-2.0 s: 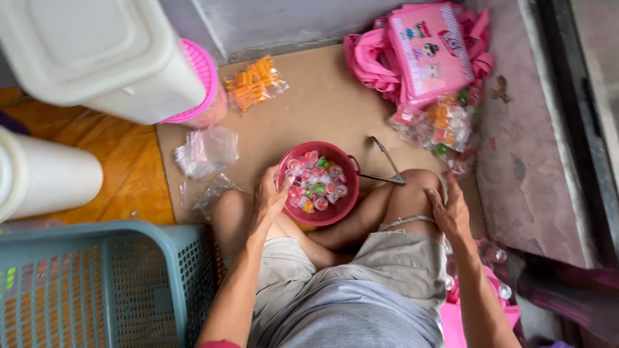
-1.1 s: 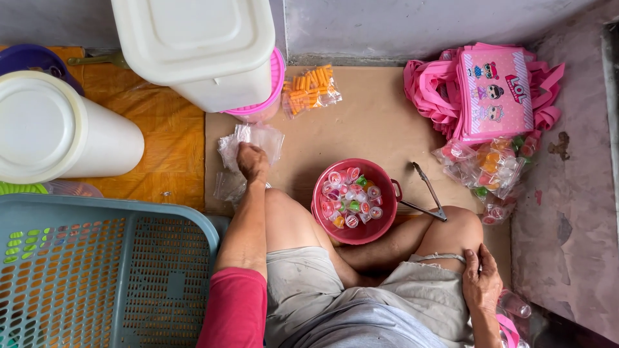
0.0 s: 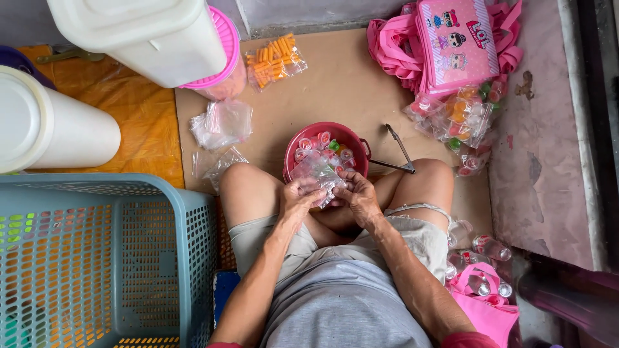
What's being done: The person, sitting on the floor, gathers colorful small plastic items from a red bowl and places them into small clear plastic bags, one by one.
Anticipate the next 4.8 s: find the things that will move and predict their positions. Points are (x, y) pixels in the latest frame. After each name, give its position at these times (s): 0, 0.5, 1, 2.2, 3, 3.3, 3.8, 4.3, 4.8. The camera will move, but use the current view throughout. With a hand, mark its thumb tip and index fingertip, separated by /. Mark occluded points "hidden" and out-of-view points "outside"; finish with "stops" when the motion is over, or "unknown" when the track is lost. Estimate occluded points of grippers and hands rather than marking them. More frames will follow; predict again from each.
small clear plastic zip bag: (318, 177) (315, 178) (331, 184) (290, 172) (281, 172) (282, 170) (284, 169) (293, 160) (288, 159)
left hand: (328, 190)/(316, 181) (319, 177)/(312, 181) (329, 201)/(333, 189) (305, 167)/(300, 163) (286, 164)/(287, 166) (290, 162)/(291, 165) (295, 161)/(295, 166) (313, 162)/(304, 161) (306, 164)/(295, 163)
right hand: (334, 190)/(338, 177) (326, 188)/(335, 178) (334, 194)/(337, 175) (314, 191)/(318, 183) (322, 187)/(320, 184) (312, 168)/(317, 165) (312, 181)/(316, 172) (310, 181)/(315, 171) (309, 181)/(312, 184)

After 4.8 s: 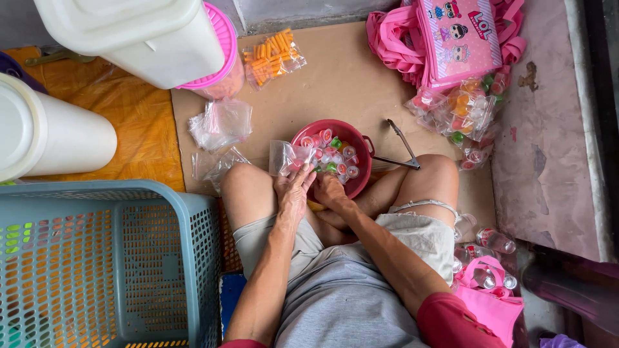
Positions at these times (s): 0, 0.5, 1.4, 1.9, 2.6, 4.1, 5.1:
small clear plastic zip bag: (291, 159) (294, 159) (299, 161) (303, 161) (310, 156) (309, 165) (311, 162)
left hand: (309, 163)/(298, 161) (307, 165)/(303, 162) (313, 168)/(307, 161) (319, 168)/(310, 157) (312, 166)/(312, 165) (314, 166)/(306, 155) (317, 169)/(308, 158)
right hand: (311, 179)/(314, 182) (319, 186)/(319, 182) (337, 179)/(334, 176) (326, 171)/(327, 166) (320, 176)/(319, 170) (315, 182)/(321, 178) (315, 180)/(321, 181)

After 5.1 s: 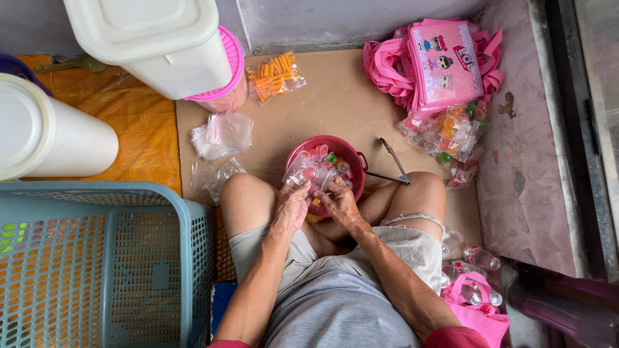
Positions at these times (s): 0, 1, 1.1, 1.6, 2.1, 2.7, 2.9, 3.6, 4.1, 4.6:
white mini jelly cup: hidden hidden hidden hidden hidden hidden hidden hidden (339, 188) (322, 180)
left hand: (314, 181)/(306, 171) (310, 177)/(303, 174) (305, 178)/(299, 176) (310, 176)/(302, 169) (313, 180)/(307, 172) (307, 177)/(298, 173) (307, 177)/(297, 174) (299, 185)/(287, 178) (297, 180)/(288, 176) (297, 178)/(290, 175)
right hand: (312, 191)/(318, 193) (309, 189)/(306, 190) (310, 193)/(310, 189) (318, 189)/(317, 198) (317, 191)/(312, 190) (342, 178)/(346, 175) (333, 191)/(334, 183) (345, 193)/(343, 186) (345, 193)/(345, 189) (326, 188)/(328, 186)

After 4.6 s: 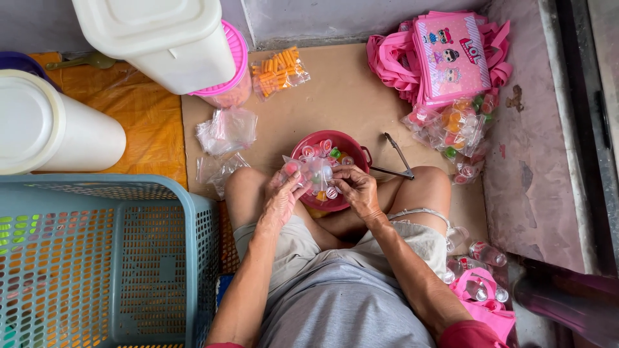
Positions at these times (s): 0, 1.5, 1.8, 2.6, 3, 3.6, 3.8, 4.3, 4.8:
white mini jelly cup: (326, 173) (301, 161) (301, 162) (304, 163) stops
white mini jelly cup: hidden hidden hidden (335, 169) (342, 160) (330, 164) (324, 168) (313, 176) (312, 180)
right hand: (330, 181)/(332, 178) (335, 163)/(333, 160) (334, 192)/(343, 183) (341, 171)/(336, 163) (356, 160)/(350, 160) (334, 171)/(337, 160) (327, 174)/(329, 162) (318, 180)/(319, 174) (314, 178)/(312, 178)

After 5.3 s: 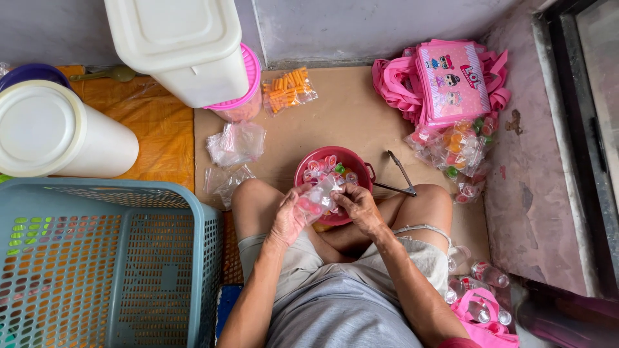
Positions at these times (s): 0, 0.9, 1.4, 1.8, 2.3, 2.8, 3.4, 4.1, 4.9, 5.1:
small clear plastic zip bag: (319, 197) (333, 217) (333, 220) (332, 220) (332, 216) (336, 215) (338, 213) (330, 210) (469, 164) (469, 164)
left hand: (294, 190)/(307, 185) (337, 203)/(336, 206) (336, 205)/(334, 208) (337, 204)/(335, 209) (332, 208)/(332, 206) (330, 212)/(331, 211) (327, 206)/(328, 206) (326, 192)/(326, 200) (248, 151)/(255, 144) (260, 147)/(256, 143)
right hand: (332, 196)/(332, 197) (345, 202)/(349, 192) (339, 205)/(346, 194) (337, 206)/(345, 193) (336, 206)/(346, 195) (344, 203)/(354, 196) (352, 199)/(363, 196) (330, 210)/(336, 205) (477, 248)/(473, 247) (481, 285)/(470, 284)

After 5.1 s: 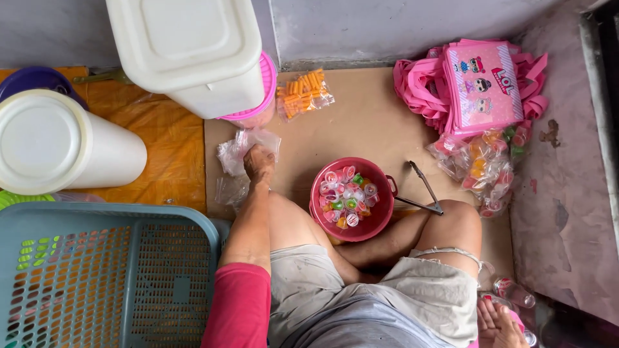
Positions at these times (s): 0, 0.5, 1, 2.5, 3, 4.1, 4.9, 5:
small clear plastic zip bag: hidden (260, 144) (242, 147) (334, 212) (333, 217) (323, 203) (329, 209) (329, 209)
pink mini jelly cup: hidden hidden hidden hidden hidden (365, 208) (341, 209) (338, 208)
left hand: (271, 156)/(267, 151) (272, 154)/(264, 152) (237, 139)/(236, 153) (343, 210)/(340, 214) (344, 210)/(339, 207) (335, 201)/(324, 198) (350, 216)/(337, 200) (348, 215)/(334, 198)
right hand: (504, 307)/(492, 305) (476, 289)/(478, 288) (473, 284)/(488, 276) (347, 226)/(357, 215) (334, 230)/(346, 206) (362, 215)/(366, 202) (349, 219)/(347, 215) (349, 219)/(346, 213)

